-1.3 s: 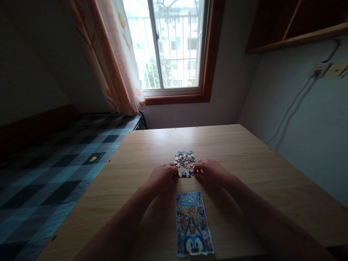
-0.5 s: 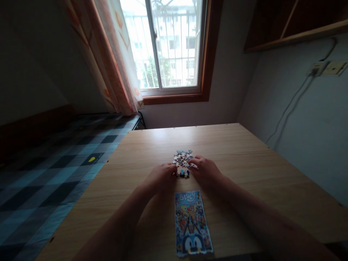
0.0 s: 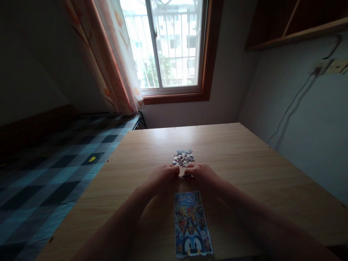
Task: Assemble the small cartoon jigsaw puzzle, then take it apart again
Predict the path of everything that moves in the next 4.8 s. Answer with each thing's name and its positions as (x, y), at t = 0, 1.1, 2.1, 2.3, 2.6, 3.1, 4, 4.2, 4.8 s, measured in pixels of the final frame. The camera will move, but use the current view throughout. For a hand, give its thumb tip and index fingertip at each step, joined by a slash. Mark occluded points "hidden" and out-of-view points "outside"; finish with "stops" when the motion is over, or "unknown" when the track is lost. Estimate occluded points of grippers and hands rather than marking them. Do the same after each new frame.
small section of joined jigsaw pieces: (183, 175) (182, 169) (187, 160) (186, 161) (184, 165) (184, 166) (178, 162) (181, 165) (183, 168)
left hand: (173, 178)/(176, 179) (178, 169)/(179, 171) (176, 165)/(182, 158) (180, 165)/(183, 161) (182, 166)/(182, 168) (181, 167)/(182, 168) (179, 165)/(181, 163) (181, 168)/(184, 161) (185, 168)/(186, 162)
right hand: (187, 177)/(187, 177) (187, 170)/(185, 171) (190, 162)/(186, 161) (188, 164)/(185, 163) (185, 168)/(189, 165) (185, 170)/(188, 167) (193, 160)/(188, 156) (186, 167)/(184, 166) (184, 168)/(184, 170)

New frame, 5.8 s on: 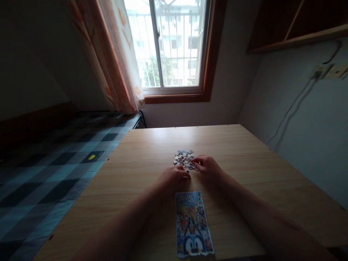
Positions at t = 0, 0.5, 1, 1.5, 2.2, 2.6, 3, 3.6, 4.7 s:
pile of small jigsaw pieces: (184, 159) (186, 160) (187, 161) (191, 157) (189, 155) (186, 159) (190, 159) (189, 162) (190, 159)
left hand: (185, 178)/(190, 180) (184, 174)/(180, 157) (189, 171)/(182, 152) (197, 166)/(196, 152) (187, 160)/(189, 158) (186, 158)/(190, 154) (196, 167)/(192, 153) (191, 161)/(193, 160) (192, 159)/(193, 158)
right hand: (194, 163)/(190, 162) (196, 168)/(192, 152) (192, 168)/(190, 151) (202, 148)/(201, 139) (196, 157)/(191, 147) (194, 159)/(191, 144) (199, 157)/(194, 145) (198, 155)/(194, 148) (196, 157)/(191, 151)

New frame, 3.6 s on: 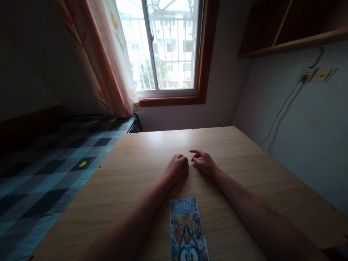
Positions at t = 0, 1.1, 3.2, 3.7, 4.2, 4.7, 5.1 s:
pile of small jigsaw pieces: (183, 167) (185, 165) (145, 168) (119, 165) (121, 162) stops
left hand: (187, 165)/(189, 164) (187, 164)/(189, 163) (67, 167)/(88, 164) (73, 166)/(92, 164) (77, 164)/(95, 165) (126, 162)/(125, 169) (201, 238)/(196, 205)
right hand: (194, 159)/(189, 152) (192, 161)/(186, 155) (141, 177)/(139, 158) (113, 174)/(113, 155) (140, 156)/(143, 141) (189, 162)/(189, 153) (190, 159)/(192, 152)

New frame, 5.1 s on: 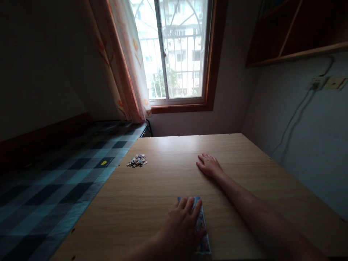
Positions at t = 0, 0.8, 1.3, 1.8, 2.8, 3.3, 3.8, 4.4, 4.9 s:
blue Bluey picture card: (195, 225) (110, 205) (118, 206) (116, 201) stops
left hand: (204, 231)/(201, 203) (118, 205)/(123, 194) (125, 202)/(128, 190) (127, 198)/(128, 187) (184, 173)/(181, 164) (183, 173)/(181, 164) stops

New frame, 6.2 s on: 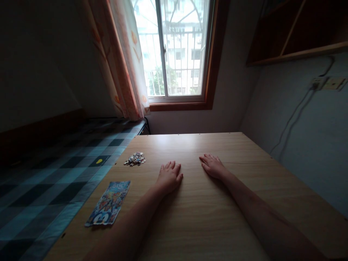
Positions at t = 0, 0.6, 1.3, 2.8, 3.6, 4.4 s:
blue Bluey picture card: (109, 202) (109, 202) (109, 202) (140, 201) (197, 216) (195, 218)
left hand: (182, 175)/(180, 165) (182, 174)/(180, 165) (181, 174)/(179, 165) (165, 170)/(156, 181) (189, 203)/(192, 194) (146, 155)/(145, 154)

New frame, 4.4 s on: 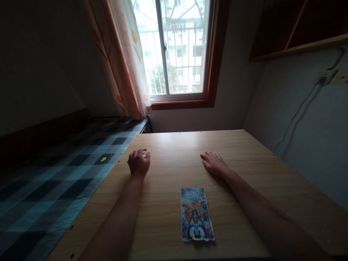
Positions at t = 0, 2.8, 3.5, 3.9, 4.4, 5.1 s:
pile of small jigsaw pieces: (141, 155) (148, 154) (184, 161) (189, 165) (191, 172) (191, 176)
left hand: (148, 153)/(147, 151) (154, 154)/(152, 151) (188, 165)/(189, 157) (194, 170)/(194, 162) (180, 160)/(182, 157) (191, 189)/(191, 163)

